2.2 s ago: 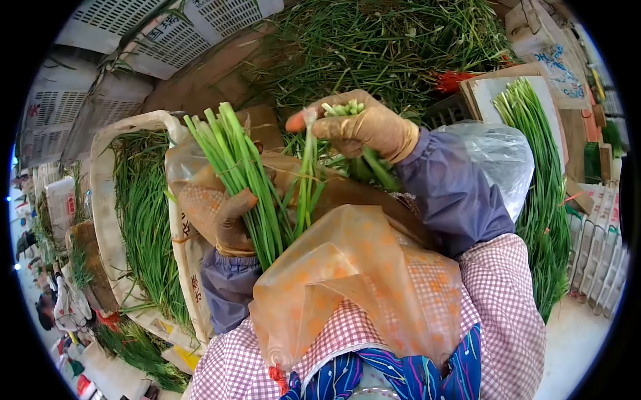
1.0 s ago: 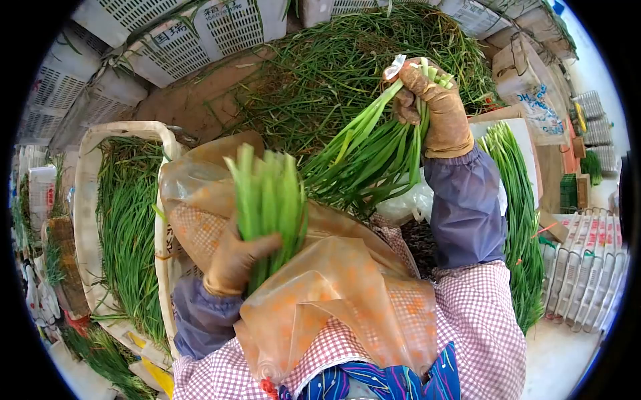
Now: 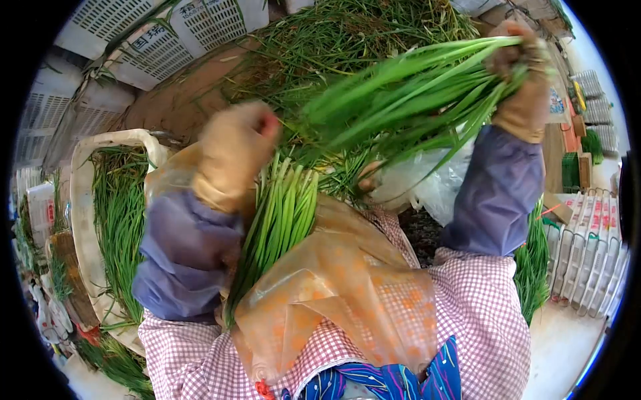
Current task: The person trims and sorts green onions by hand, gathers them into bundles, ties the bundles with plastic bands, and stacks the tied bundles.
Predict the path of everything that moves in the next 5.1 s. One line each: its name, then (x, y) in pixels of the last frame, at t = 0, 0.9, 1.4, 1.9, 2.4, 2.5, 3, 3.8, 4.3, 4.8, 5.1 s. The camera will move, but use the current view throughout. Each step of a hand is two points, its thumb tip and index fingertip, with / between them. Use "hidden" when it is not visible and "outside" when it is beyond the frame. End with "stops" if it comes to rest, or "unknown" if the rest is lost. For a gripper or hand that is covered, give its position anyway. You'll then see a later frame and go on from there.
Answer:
loose handful of green onions: (275, 225) (271, 219) (258, 223) (243, 224) (233, 228) (237, 226) (240, 226) (231, 228) (265, 221) (260, 220) (274, 219)
aligned bunch of trimmed green onions: (421, 95) (353, 192) (344, 192) (418, 116) (328, 195) (320, 201) (324, 194) (304, 208) (331, 185) (337, 196) (350, 193)
left hand: (270, 122)/(267, 117) (279, 224)/(282, 196) (248, 209)/(256, 186) (233, 207)/(250, 188) (219, 210)/(243, 192) (226, 207)/(246, 186) (231, 204)/(241, 180) (228, 208)/(242, 186) (278, 219)/(270, 182) (273, 225)/(287, 200) (289, 231)/(297, 197)
right hand: (529, 36)/(508, 27) (311, 163)/(309, 160) (292, 167)/(293, 164) (476, 42)/(474, 40) (267, 172)/(263, 166) (256, 176)/(256, 172) (259, 162)/(260, 153) (256, 193)/(258, 185) (289, 138)/(288, 141) (294, 191)/(284, 182) (306, 190)/(295, 172)

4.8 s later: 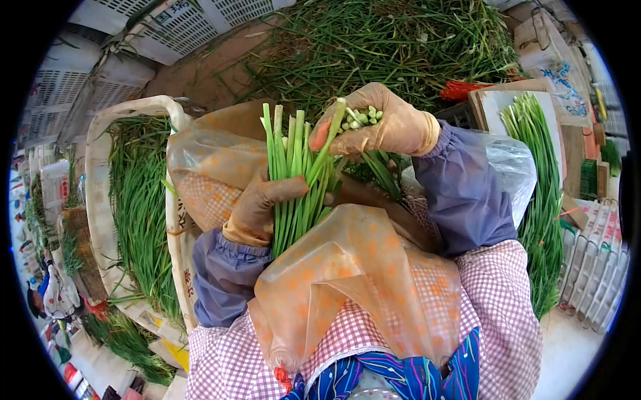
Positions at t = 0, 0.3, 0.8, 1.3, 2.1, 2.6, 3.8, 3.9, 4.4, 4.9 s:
loose handful of green onions: (295, 178) (307, 177) (297, 175) (275, 180) (276, 186) (279, 186) (261, 184) (268, 184) (257, 187) (274, 183)
aligned bunch of trimmed green onions: (376, 160) (388, 159) (378, 152) (407, 125) (384, 142) (360, 156) (341, 151) (336, 157) (375, 119) (392, 148)
left hand: (306, 187)/(320, 164) (323, 194)/(331, 163) (315, 180)/(315, 155) (277, 172)/(296, 154) (284, 183)/(293, 160) (283, 182)/(297, 156) (265, 174)/(272, 150) (273, 173)/(279, 151) (260, 174)/(260, 151) (264, 167)/(270, 147)
right hand: (332, 152)/(321, 143) (344, 153)/(332, 134) (327, 108)/(320, 95) (407, 72)/(405, 58) (360, 65)/(360, 56) (306, 121)/(310, 115) (293, 125)/(291, 117) (286, 124)/(285, 117) (412, 39)/(398, 37) (337, 113)/(337, 98)

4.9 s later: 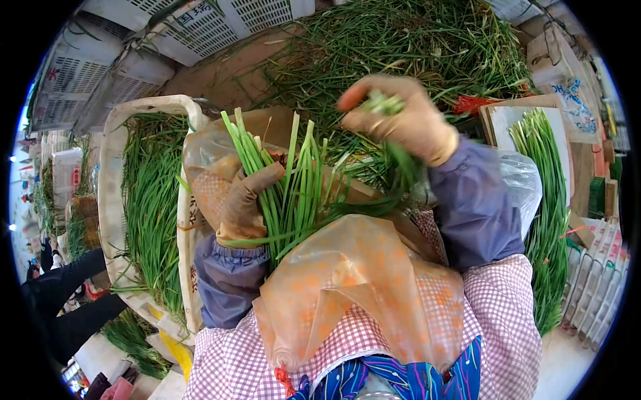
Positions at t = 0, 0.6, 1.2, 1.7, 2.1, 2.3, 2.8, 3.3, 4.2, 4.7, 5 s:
loose handful of green onions: (285, 185) (276, 186) (275, 186) (268, 186) (277, 187) (281, 189) (284, 190) (289, 188) (280, 184) (299, 177) (300, 179)
aligned bunch of trimmed green onions: (399, 158) (413, 134) (409, 116) (385, 133) (372, 158) (348, 166) (353, 173) (398, 149) (436, 117) (372, 162) (369, 169)
left hand: (276, 169)/(283, 151) (289, 176)/(285, 161) (277, 165)/(290, 151) (274, 171)/(280, 155) (277, 164)/(290, 154) (282, 169)/(295, 161) (285, 165)/(292, 158) (301, 189)/(296, 168) (283, 166)/(285, 158) (302, 154)/(309, 153) (317, 148)/(309, 132)
right hand: (347, 122)/(349, 108) (379, 72)/(389, 46) (453, 41)/(446, 36) (360, 64)/(361, 60) (330, 130)/(322, 119) (294, 132)/(289, 127) (299, 154)/(302, 152) (367, 75)/(372, 78) (464, 52)/(461, 49) (323, 123)/(318, 117) (320, 130)/(321, 124)

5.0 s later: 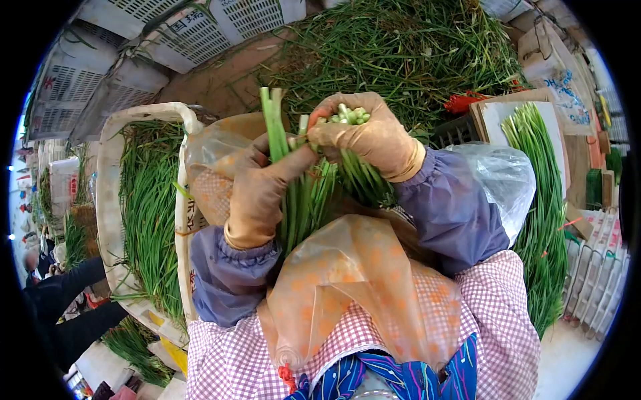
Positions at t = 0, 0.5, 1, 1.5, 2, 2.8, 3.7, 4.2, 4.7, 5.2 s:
loose handful of green onions: (293, 180) (286, 185) (279, 186) (288, 180) (303, 158) (298, 153) (248, 168) (331, 160) (335, 169) (303, 162)
aligned bunch of trimmed green onions: (361, 168) (407, 125) (388, 139) (419, 124) (402, 135) (413, 130) (418, 129) (414, 152) (399, 151) (426, 123)
left hand: (309, 149)/(301, 135) (279, 153)/(288, 143) (268, 156)/(275, 145) (284, 156)/(284, 143) (303, 112)/(307, 103) (321, 107)/(314, 109) (228, 89)/(233, 102) (349, 142)/(342, 120) (354, 142)/(340, 126) (302, 122)/(301, 117)
right hand: (311, 131)/(312, 126) (428, 58)/(423, 54) (358, 80)/(360, 78) (446, 53)/(435, 31) (396, 74)/(395, 66) (425, 74)/(427, 71) (459, 81)/(456, 79) (386, 99)/(377, 99) (374, 99)/(370, 97) (490, 61)/(486, 62)

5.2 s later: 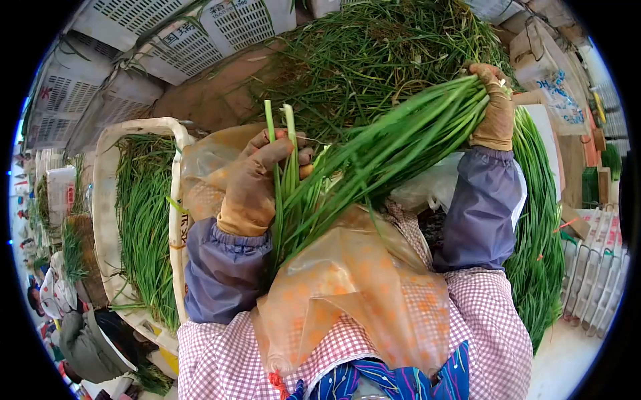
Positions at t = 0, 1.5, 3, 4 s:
loose handful of green onions: (286, 180) (313, 184) (282, 184) (349, 171)
aligned bunch of trimmed green onions: (411, 135) (386, 162) (487, 119) (415, 176)
left hand: (284, 141)/(284, 135) (331, 151)/(328, 143) (301, 140)/(301, 126) (369, 144)/(365, 137)
right hand: (476, 69)/(471, 70) (373, 109)/(368, 109) (568, 89)/(566, 89) (396, 115)/(397, 108)

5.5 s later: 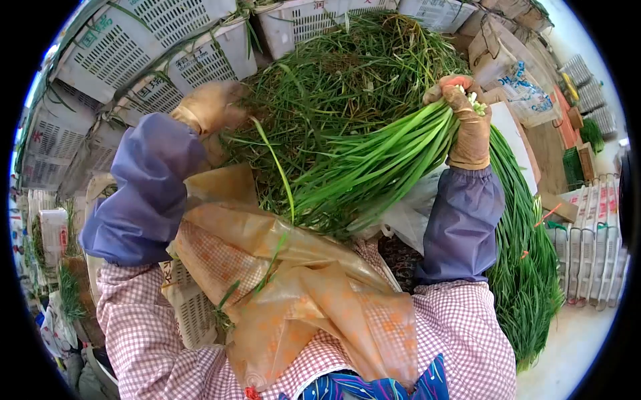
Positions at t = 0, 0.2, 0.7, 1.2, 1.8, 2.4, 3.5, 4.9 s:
aligned bunch of trimmed green onions: (391, 155) (381, 153) (386, 129) (132, 67) (236, 289) (268, 243) (257, 242) (274, 243)
left hand: (240, 105)/(236, 82) (308, 104)/(306, 84) (280, 218)/(280, 205) unknown
right hand: (449, 88)/(447, 82) (446, 82)/(443, 69) (514, 50)/(501, 50) outside (214, 183)/(215, 178) (270, 155)/(254, 127) (417, 79)/(400, 78) (270, 177)/(257, 164)

